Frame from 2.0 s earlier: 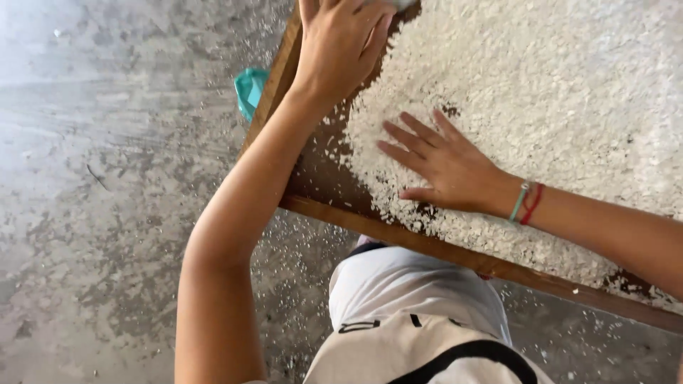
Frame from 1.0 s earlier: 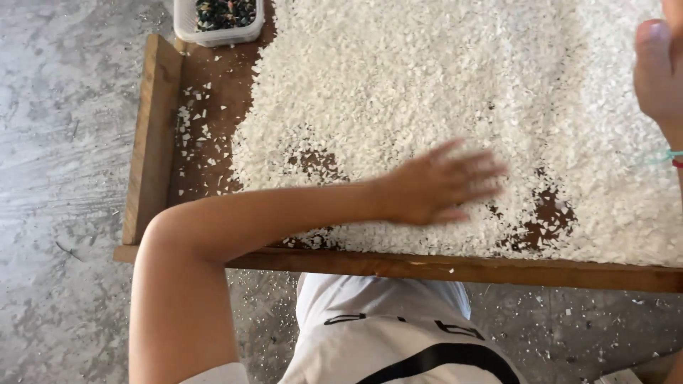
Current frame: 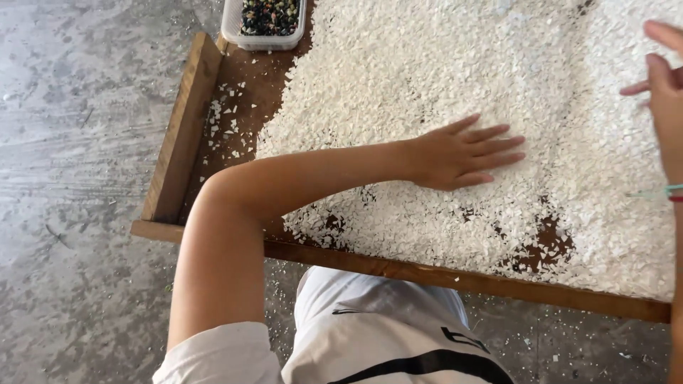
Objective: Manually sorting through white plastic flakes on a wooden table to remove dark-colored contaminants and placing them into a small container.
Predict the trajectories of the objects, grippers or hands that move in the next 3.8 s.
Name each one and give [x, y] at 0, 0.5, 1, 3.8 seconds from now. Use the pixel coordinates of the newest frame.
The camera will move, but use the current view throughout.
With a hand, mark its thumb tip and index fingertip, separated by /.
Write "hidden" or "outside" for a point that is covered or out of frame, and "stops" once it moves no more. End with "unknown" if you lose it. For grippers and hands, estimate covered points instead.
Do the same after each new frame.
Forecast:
pile of white plastic flakes: [491, 128] [510, 118] [519, 107] [483, 126]
left hand: [492, 175]/[523, 146] [511, 139]/[543, 126] [546, 57]/[567, 38] [298, 223]/[333, 222]

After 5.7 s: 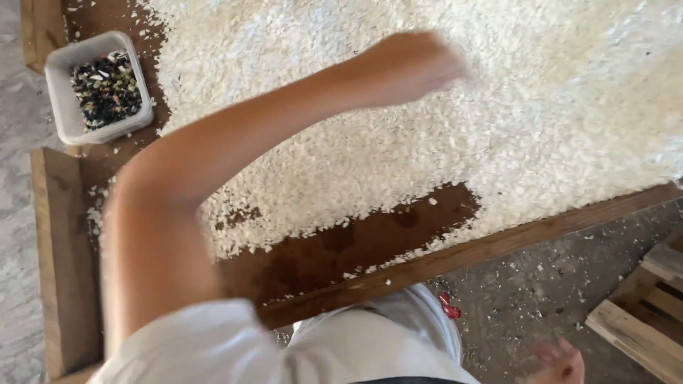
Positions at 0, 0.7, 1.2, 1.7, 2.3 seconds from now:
pile of white plastic flakes: [411, 96] [399, 83] stops
left hand: [458, 74]/[478, 79] [218, 230]/[238, 210] [252, 211]/[265, 189] [261, 204]/[276, 184] [260, 203]/[274, 180]
right hand: [573, 345]/[555, 331] [653, 59]/[670, 43] [647, 64]/[655, 45] [670, 59]/[660, 55] [651, 59]/[654, 52]

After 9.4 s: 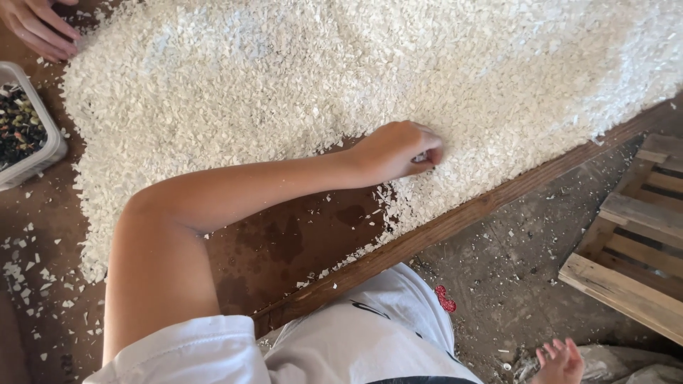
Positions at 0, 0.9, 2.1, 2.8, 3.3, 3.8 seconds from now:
left hand: [426, 168]/[430, 172] [413, 166]/[413, 173] [428, 149]/[419, 163] [354, 152]/[355, 162] outside outside
right hand: [566, 349]/[568, 341] [579, 346]/[580, 340] [559, 349]/[559, 343] [540, 291]/[538, 284] unknown

